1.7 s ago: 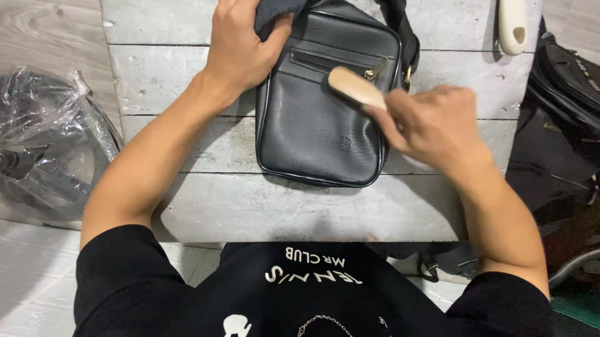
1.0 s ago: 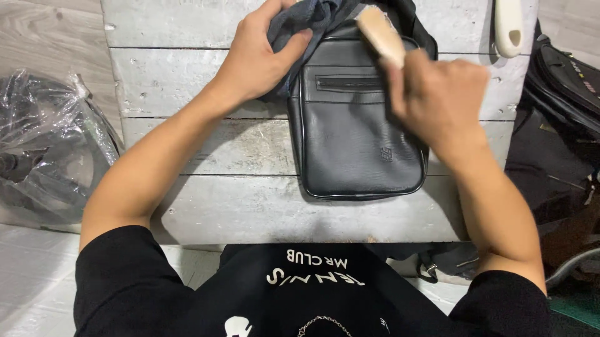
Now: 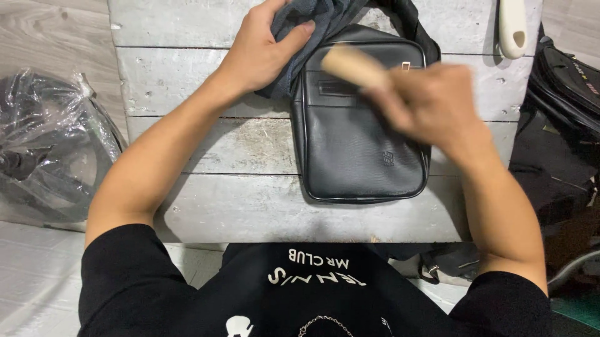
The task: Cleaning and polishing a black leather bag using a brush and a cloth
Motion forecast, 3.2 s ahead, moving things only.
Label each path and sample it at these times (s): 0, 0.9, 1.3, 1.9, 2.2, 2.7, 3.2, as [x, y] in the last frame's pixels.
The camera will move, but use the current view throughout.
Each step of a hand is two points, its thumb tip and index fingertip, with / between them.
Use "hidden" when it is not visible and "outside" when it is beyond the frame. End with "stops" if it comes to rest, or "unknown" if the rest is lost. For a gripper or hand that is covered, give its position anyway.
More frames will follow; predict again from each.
black leather bag: [361, 116] [362, 117] [360, 115] [373, 121] [359, 135] [359, 97] [357, 96]
wooden brush: [362, 72] [452, 30] [442, 30] [438, 32] [445, 34] [440, 30] [433, 33]
blue-grey cloth: [305, 39] [385, 60] [350, 46] [343, 75] [379, 63] [372, 96] [382, 107]
left hand: [312, 21]/[316, 8] [369, 59]/[378, 58] [322, 71]/[332, 68] [336, 118]/[350, 118] [398, 88]/[400, 93] [396, 141]/[393, 144] [374, 130]/[373, 133]
right hand: [373, 80]/[409, 96] [454, 40]/[437, 64] [443, 40]/[434, 64] [439, 40]/[433, 66] [445, 40]/[436, 65] [443, 36]/[436, 66] [435, 38]/[432, 67]

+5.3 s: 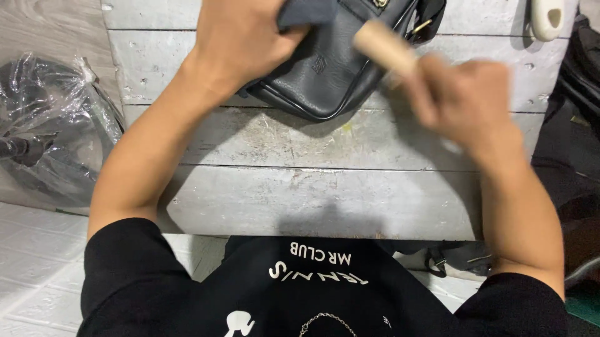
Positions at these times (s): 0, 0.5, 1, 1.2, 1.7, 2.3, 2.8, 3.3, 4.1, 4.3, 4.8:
black leather bag: hidden hidden [370, 64] [369, 64] [369, 61] [365, 62] [378, 65] [375, 85] stops
wooden brush: [392, 52] [424, 26] [370, 107] [364, 119] [375, 96] [417, 35] [374, 82] [349, 138] [366, 52] [334, 128] [341, 97]
blue-grey cloth: hidden hidden [269, 69] [269, 69] [273, 66] [276, 65] [280, 74] [274, 89] [273, 77] stops
right hand: [404, 76]/[428, 90] [418, 63]/[447, 79] [385, 114]/[425, 127] [379, 126]/[418, 140] [382, 117]/[415, 135] [418, 56]/[448, 82] [390, 88]/[405, 86] [363, 141]/[391, 145] [365, 87]/[404, 102] [351, 126]/[389, 133] [351, 120]/[386, 132]

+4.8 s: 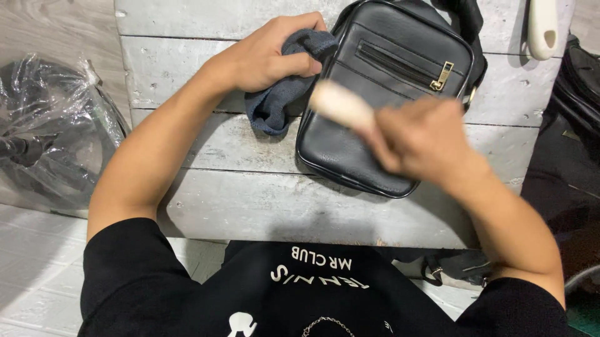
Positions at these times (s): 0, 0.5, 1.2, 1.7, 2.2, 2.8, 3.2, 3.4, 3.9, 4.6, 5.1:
wooden brush: [349, 109] [366, 92] [400, 88] [360, 156] [365, 149] [381, 159] [377, 102] [378, 103] [390, 86] stops
blue-grey cloth: [284, 88] [284, 87] [284, 90] [289, 97] [293, 102] [284, 79] stops
left hand: [315, 67]/[314, 54] [318, 67]/[316, 53] [320, 71]/[316, 55] [337, 88]/[321, 54] [333, 85]/[321, 50] [329, 55]/[324, 8] [330, 54]/[326, 9] [329, 56]/[328, 9] [329, 63]/[329, 7] [329, 55]/[329, 8] [331, 57]/[331, 11]
right hand: [358, 130]/[392, 143] [374, 112]/[409, 126] [396, 120]/[436, 139] [375, 160]/[408, 164] [381, 166]/[422, 169] [391, 171]/[429, 174] [383, 122]/[416, 141] [388, 120]/[426, 137] [395, 101]/[432, 122] stops

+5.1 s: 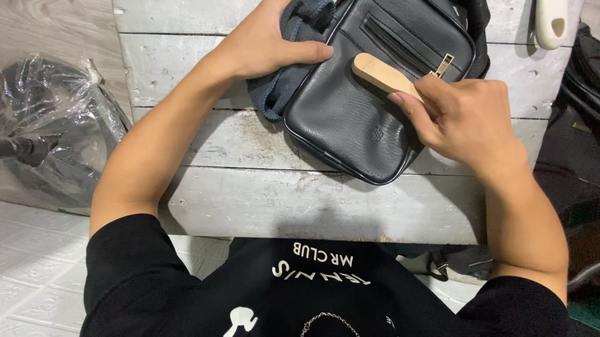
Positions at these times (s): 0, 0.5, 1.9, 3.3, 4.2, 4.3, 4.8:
wooden brush: [390, 80] [388, 80] [371, 86] [365, 102] [365, 101] [365, 101] [367, 95]
left hand: [330, 51]/[329, 4] [325, 54]/[332, 7] [328, 54]/[332, 8] [325, 53]/[326, 7] stops
right hand: [397, 93]/[434, 113] [395, 92]/[431, 112] [386, 98]/[397, 97] [380, 111]/[396, 113] [379, 111]/[395, 112] [380, 111]/[396, 111] [385, 102]/[396, 99]

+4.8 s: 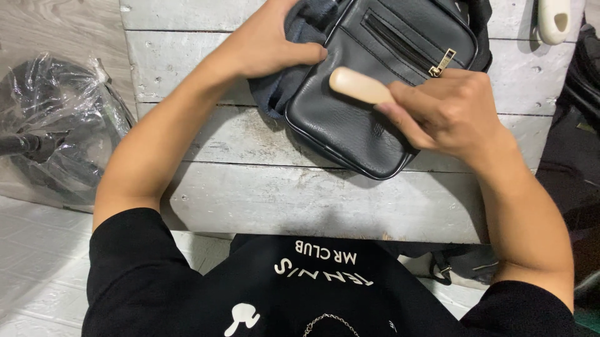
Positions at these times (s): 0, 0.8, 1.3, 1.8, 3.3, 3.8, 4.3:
wooden brush: [367, 90] [338, 86] [355, 55] [407, 14] [338, 94] [349, 72] [433, 4]
blue-grey cloth: [283, 75] [283, 65] [282, 65] [301, 51] hidden [296, 55] [347, 51]
left hand: [322, 52]/[328, 8] [318, 38]/[320, 11] [317, 37]/[319, 13] [312, 20]/[304, 6] unknown
right hand: [385, 97]/[396, 94] [356, 98]/[371, 100] [365, 82]/[388, 92] [415, 50]/[437, 82] [366, 94]/[390, 102] [370, 87]/[380, 83] [437, 13]/[448, 45]

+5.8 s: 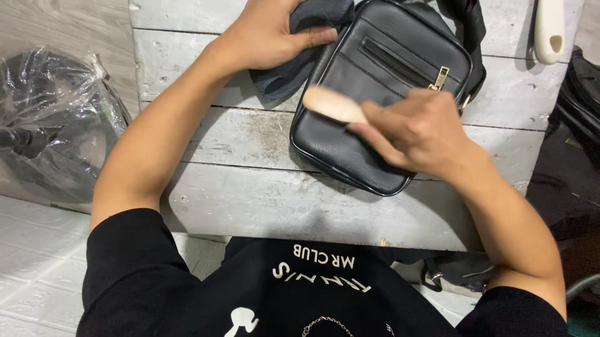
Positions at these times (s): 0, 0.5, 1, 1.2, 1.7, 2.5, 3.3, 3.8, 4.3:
wooden brush: [341, 108] [342, 110] [432, 30] [400, 47] [392, 53] [357, 93] [358, 92] [403, 54] [401, 50]
blue-grey cloth: [298, 56] [299, 58] [344, 50] [347, 70] [345, 62] [291, 65] [308, 45] [303, 45] [337, 81]
left hand: [334, 33]/[333, 2] [333, 35]/[330, 4] [324, 67]/[349, 38] [336, 74]/[343, 64] [312, 78]/[331, 73] [315, 45]/[328, 29] [316, 43]/[327, 29] [313, 21]/[294, 11] [307, 113]/[323, 88]
right hand: [357, 123]/[356, 116] [358, 125]/[366, 120] [454, 48]/[455, 96] [425, 66]/[437, 104] [417, 67]/[414, 91] [375, 113]/[371, 98] [377, 109]/[387, 112] [422, 77]/[421, 76] [414, 67]/[408, 59]

